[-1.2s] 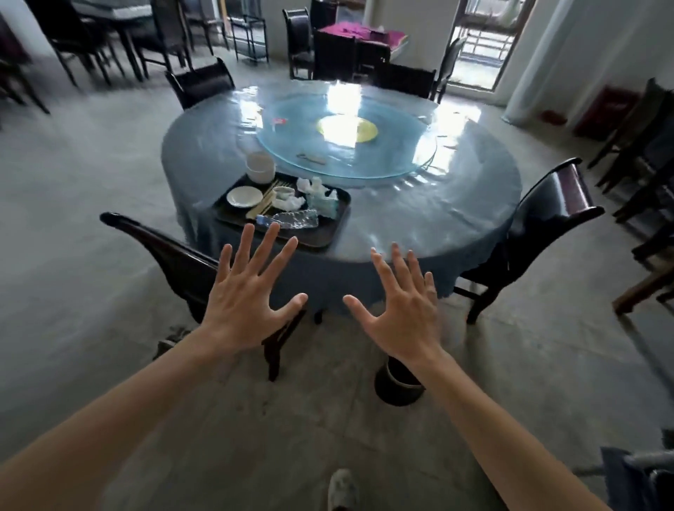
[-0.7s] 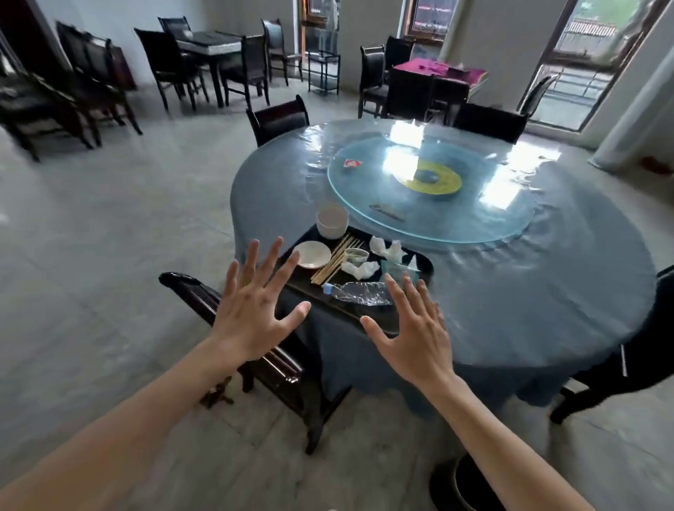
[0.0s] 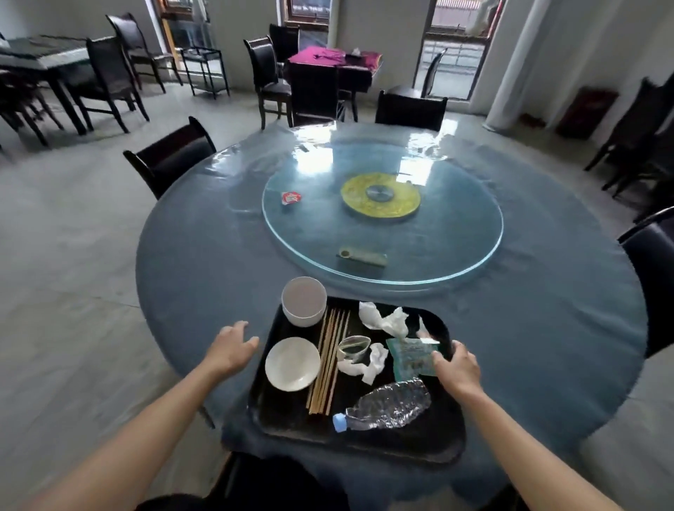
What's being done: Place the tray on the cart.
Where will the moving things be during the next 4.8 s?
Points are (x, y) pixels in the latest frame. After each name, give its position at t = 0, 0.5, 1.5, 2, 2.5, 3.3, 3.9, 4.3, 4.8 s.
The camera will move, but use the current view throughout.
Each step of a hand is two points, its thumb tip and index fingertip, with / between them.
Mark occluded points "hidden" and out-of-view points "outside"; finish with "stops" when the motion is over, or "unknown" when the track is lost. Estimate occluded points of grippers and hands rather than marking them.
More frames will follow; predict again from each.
black tray loaded with dishes and trash: (356, 375) (351, 372) (371, 358) (506, 399) outside outside hidden hidden outside
left hand: (254, 339)/(242, 325) (272, 333)/(270, 343) (291, 299)/(279, 315) (417, 291)/(401, 309) outside/(669, 431) outside outside outside outside
right hand: (434, 356)/(451, 349) (456, 363)/(460, 363) (487, 358)/(492, 377) outside outside unknown

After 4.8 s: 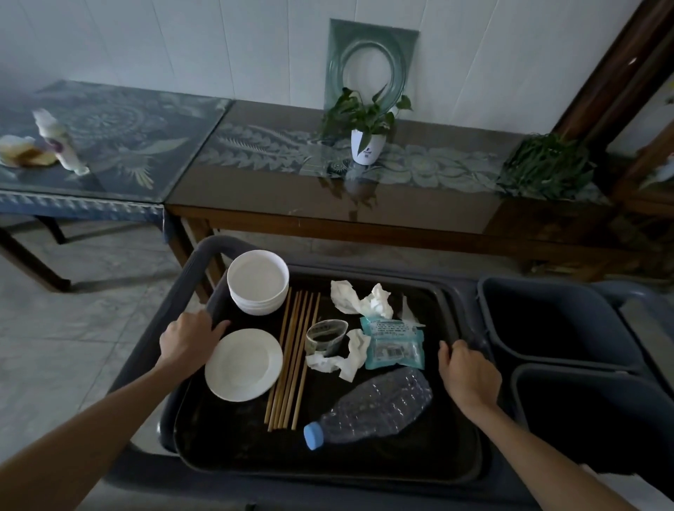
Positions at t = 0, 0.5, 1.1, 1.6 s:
left hand: (227, 321)/(205, 333) (227, 316)/(208, 335) (230, 313)/(211, 323) (209, 327)/(204, 328)

